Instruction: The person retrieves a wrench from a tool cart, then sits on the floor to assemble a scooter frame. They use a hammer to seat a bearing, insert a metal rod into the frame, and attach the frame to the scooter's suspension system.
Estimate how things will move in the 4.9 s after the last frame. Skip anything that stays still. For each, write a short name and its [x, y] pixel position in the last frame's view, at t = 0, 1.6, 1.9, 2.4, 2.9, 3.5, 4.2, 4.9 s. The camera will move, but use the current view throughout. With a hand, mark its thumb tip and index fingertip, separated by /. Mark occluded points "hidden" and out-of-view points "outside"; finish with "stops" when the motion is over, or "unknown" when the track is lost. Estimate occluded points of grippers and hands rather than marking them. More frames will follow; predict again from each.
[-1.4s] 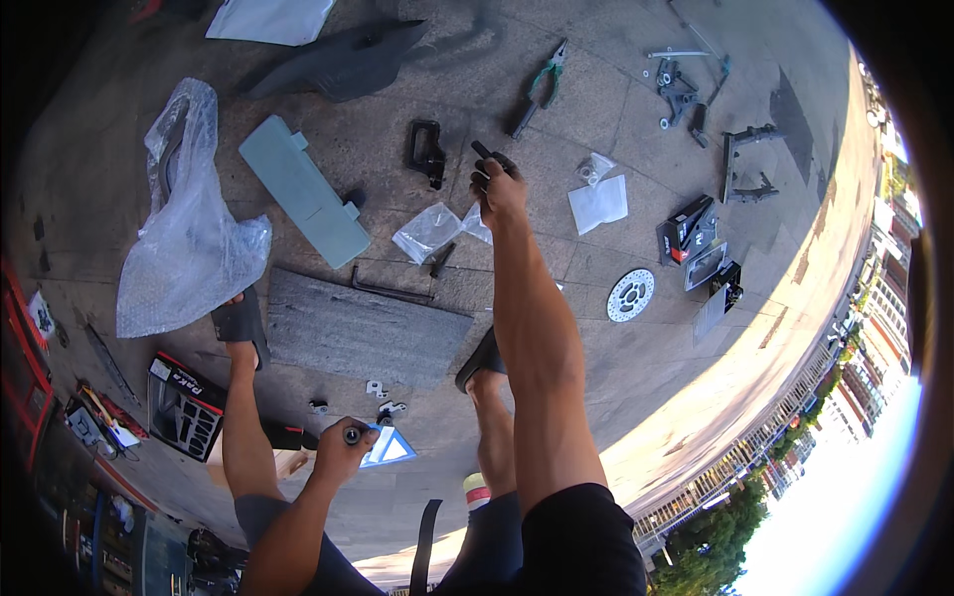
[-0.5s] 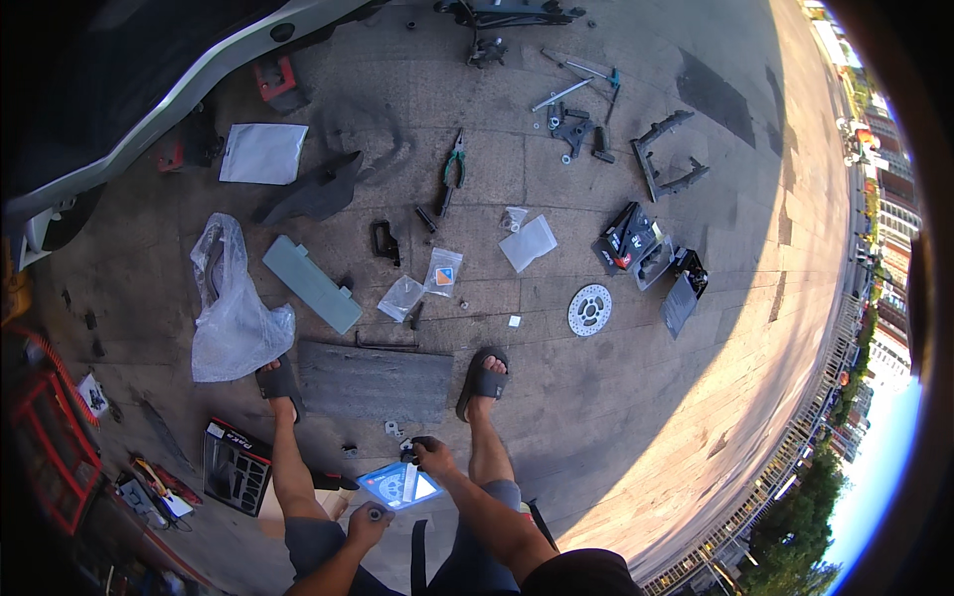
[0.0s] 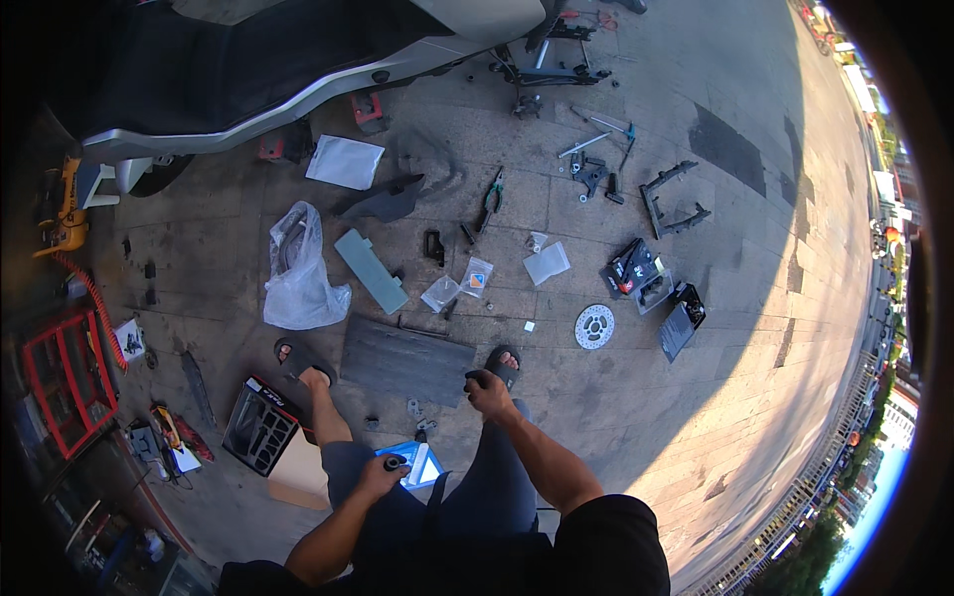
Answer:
black cylindrical bushing with metal core: [392, 463] [129, 480] [115, 484] [104, 495] [89, 486] [81, 481] [50, 453] [47, 453]
black deep socket: hidden hidden hidden hidden [48, 424] [53, 421] [34, 441] hidden
left hand: [408, 469]/[400, 463] [120, 469]/[126, 469] [107, 474]/[113, 475] [97, 488]/[104, 489] [85, 479]/[87, 478] [76, 473]/[80, 474] [45, 448]/[50, 450] [44, 449]/[48, 452]
right hand: [468, 379]/[466, 378] [53, 345]/[57, 340] [58, 382]/[59, 376] [51, 416]/[52, 411] [41, 406]/[41, 403] [54, 416]/[54, 412] [34, 429]/[36, 431] [38, 453]/[37, 454]

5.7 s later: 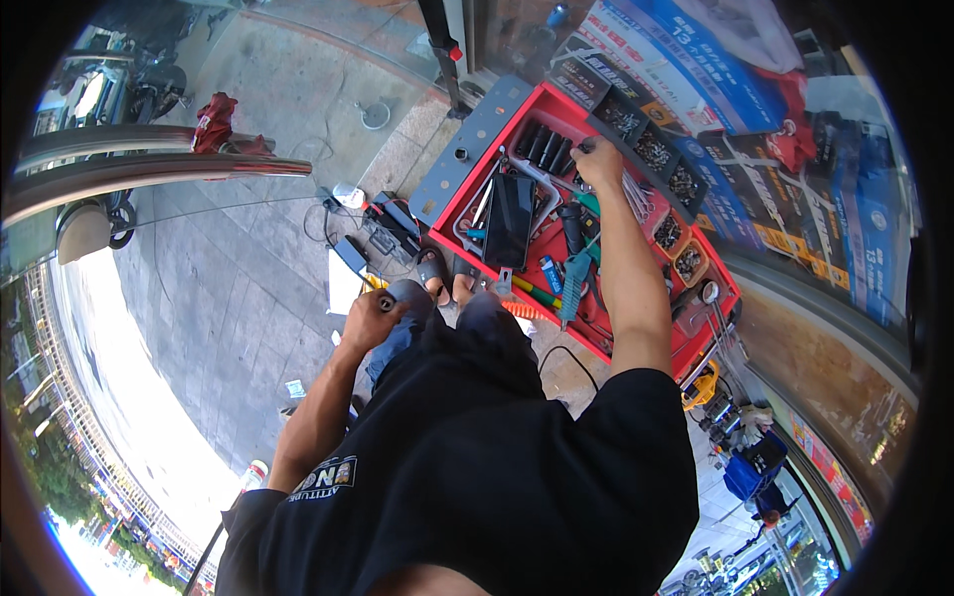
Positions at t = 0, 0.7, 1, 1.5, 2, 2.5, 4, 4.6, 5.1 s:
black cylindrical bushing with metal core: [386, 302] [372, 294] [367, 293] [369, 286] [344, 269] [346, 275] [350, 283] [351, 268] [392, 257]
black smartphone: [508, 221] [508, 221] [508, 221] [509, 213] [507, 210] [510, 219] [565, 223] [506, 223] [506, 223]
left hand: [409, 302]/[393, 307] [393, 294]/[382, 303] [389, 293]/[378, 302] [392, 291]/[380, 299] [365, 275]/[355, 281] [367, 281]/[357, 286] [367, 284]/[362, 293] [371, 276]/[361, 282] [416, 269]/[400, 272]
right hand: [574, 150]/[586, 144] [625, 210]/[626, 207] [623, 239]/[625, 234] [481, 252]/[521, 220] [475, 247]/[513, 215] [557, 265]/[590, 261] [544, 250]/[594, 237] [518, 247]/[560, 238] [608, 300]/[622, 297]

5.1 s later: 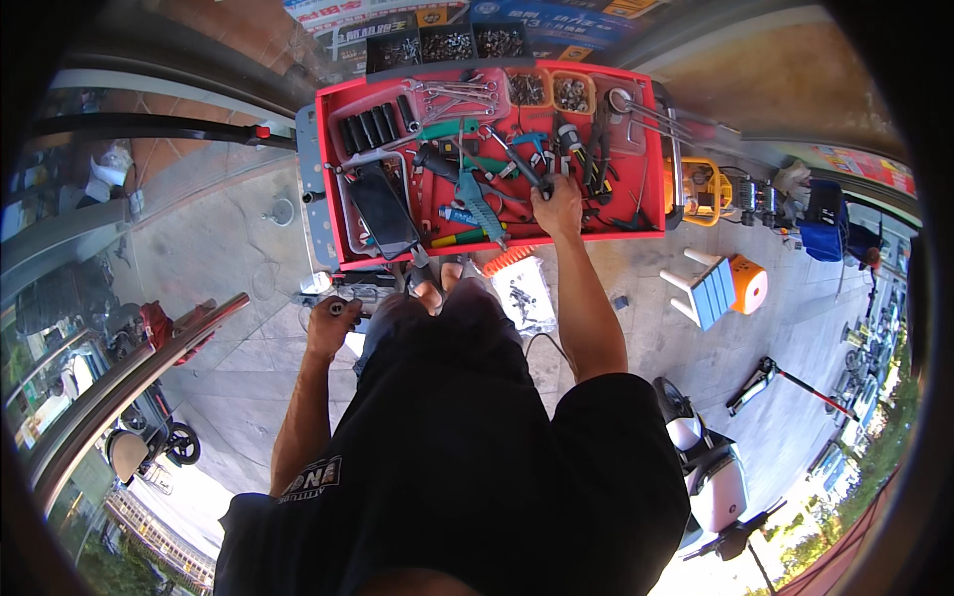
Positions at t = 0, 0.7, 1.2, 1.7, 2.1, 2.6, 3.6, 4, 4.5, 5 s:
black cylindrical bushing with metal core: [335, 308] [361, 296] [362, 291] [360, 300] [364, 297] [363, 299] [414, 263] [435, 250] [419, 275] [399, 289]
chrome L-shaped socket wrench: hidden hidden hidden [556, 157] [564, 175] [564, 175] [579, 159] [505, 225] [570, 156] hidden
left hand: [358, 302]/[352, 313] [383, 293]/[375, 299] [385, 287]/[375, 294] [383, 295]/[375, 306] [384, 294]/[379, 300] [386, 294]/[375, 304] [438, 266]/[423, 264] [456, 258]/[446, 242] [442, 280]/[423, 274] [422, 293]/[412, 289]
right hand: [538, 189]/[549, 176] [529, 181]/[543, 169] [534, 168]/[543, 159] [549, 166]/[558, 158] [554, 195]/[565, 181] [546, 201]/[567, 177] [564, 168]/[573, 159] [505, 231]/[508, 213] [558, 170]/[566, 159] [533, 171]/[536, 158]

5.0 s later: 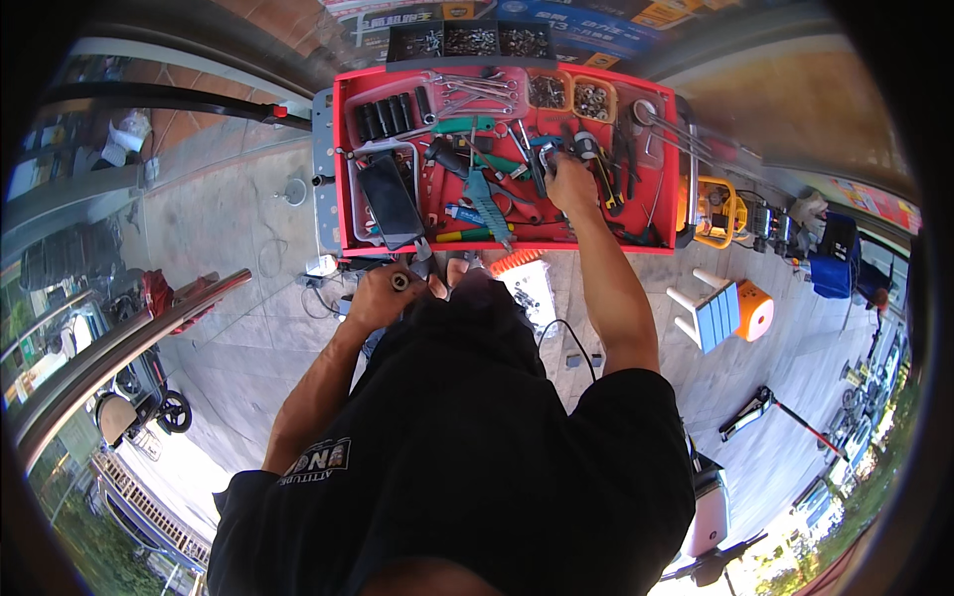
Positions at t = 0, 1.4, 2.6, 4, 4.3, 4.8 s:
black cylindrical bushing with metal core: [400, 280] [452, 236] [432, 272] [399, 286] [383, 281] [386, 273]
chrome L-shaped socket wrench: hidden [483, 233] [459, 270] [427, 289] [416, 287] [432, 277]
left hand: [421, 286]/[413, 282] [470, 246]/[459, 232] [450, 284]/[438, 261] [388, 257]/[406, 277] [368, 254]/[388, 271] [374, 246]/[390, 256]
right hand: [547, 174]/[551, 162] [493, 241]/[483, 221] [457, 275]/[458, 263] [436, 297]/[431, 280] [421, 293]/[399, 274] [442, 284]/[429, 273]

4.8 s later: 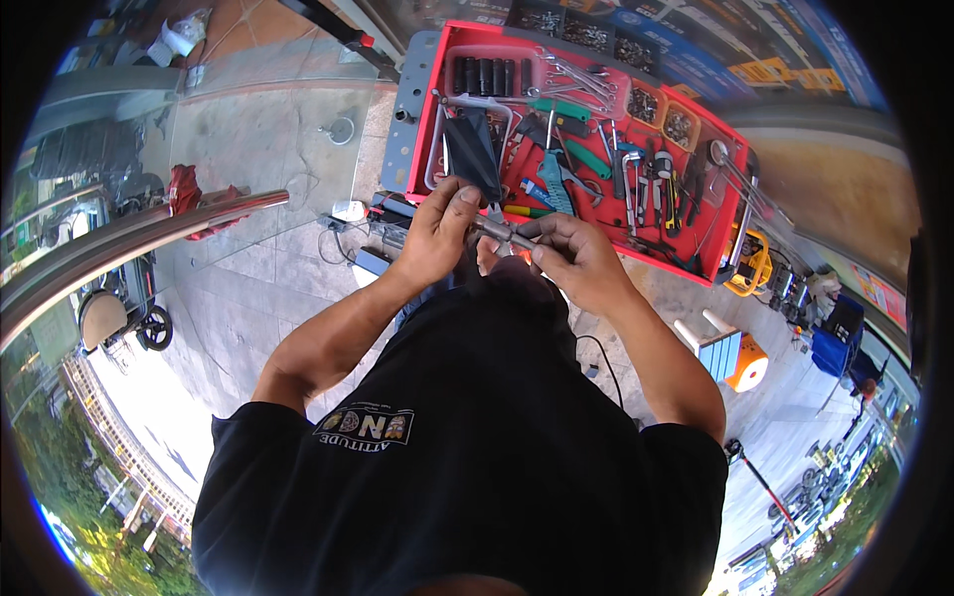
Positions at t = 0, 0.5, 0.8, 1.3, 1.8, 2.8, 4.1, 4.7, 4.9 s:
black cylindrical bushing with metal core: [473, 225] [520, 255] [542, 295] [568, 340] [597, 376] [590, 368] [515, 398] [521, 478] [509, 505]
chrome L-shaped socket wrench: [523, 241] [613, 317] [540, 370] [564, 392] [601, 409] [591, 390] [511, 422] [513, 488] [501, 513]
left hand: [471, 194]/[479, 209] [517, 224]/[535, 254] [546, 260]/[564, 290] [581, 320]/[578, 339] [615, 358]/[604, 373] [613, 350]/[598, 366] [501, 409]/[513, 403] [506, 485]/[513, 478] [491, 512]/[495, 504]
right hand: [532, 252]/[520, 237] [597, 322]/[601, 305] [543, 357]/[542, 347] [560, 390]/[595, 378] [593, 413]/[614, 400] [588, 384]/[602, 391] [505, 426]/[513, 425] [504, 490]/[507, 491] [494, 516]/[491, 512]

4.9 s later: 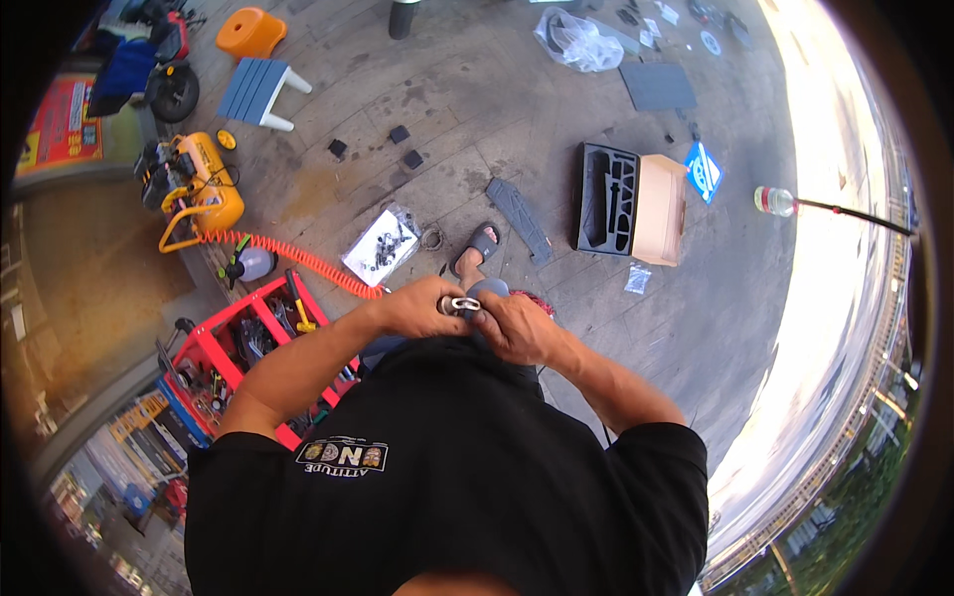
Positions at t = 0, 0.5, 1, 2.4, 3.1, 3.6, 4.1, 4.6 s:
black cylindrical bushing with metal core: [447, 305] [524, 295] [599, 64] [744, 41] [766, 34] [813, 60] [829, 65] [816, 26]
chrome L-shaped socket wrench: [470, 305] [537, 309] [605, 75] [743, 44] [764, 36] [811, 57] [827, 59] hidden
left hand: [469, 334]/[462, 325] [532, 309]/[532, 287] [605, 57]/[605, 63] [745, 36]/[748, 44] [768, 30]/[764, 35] [811, 59]/[811, 54] [828, 61]/[828, 60] unknown
right hand: [476, 320]/[481, 317] [536, 319]/[543, 302] [605, 77]/[595, 85] [741, 42]/[739, 46] [764, 32]/[759, 35] [814, 59]/[808, 58] [831, 63]/[825, 62] unknown

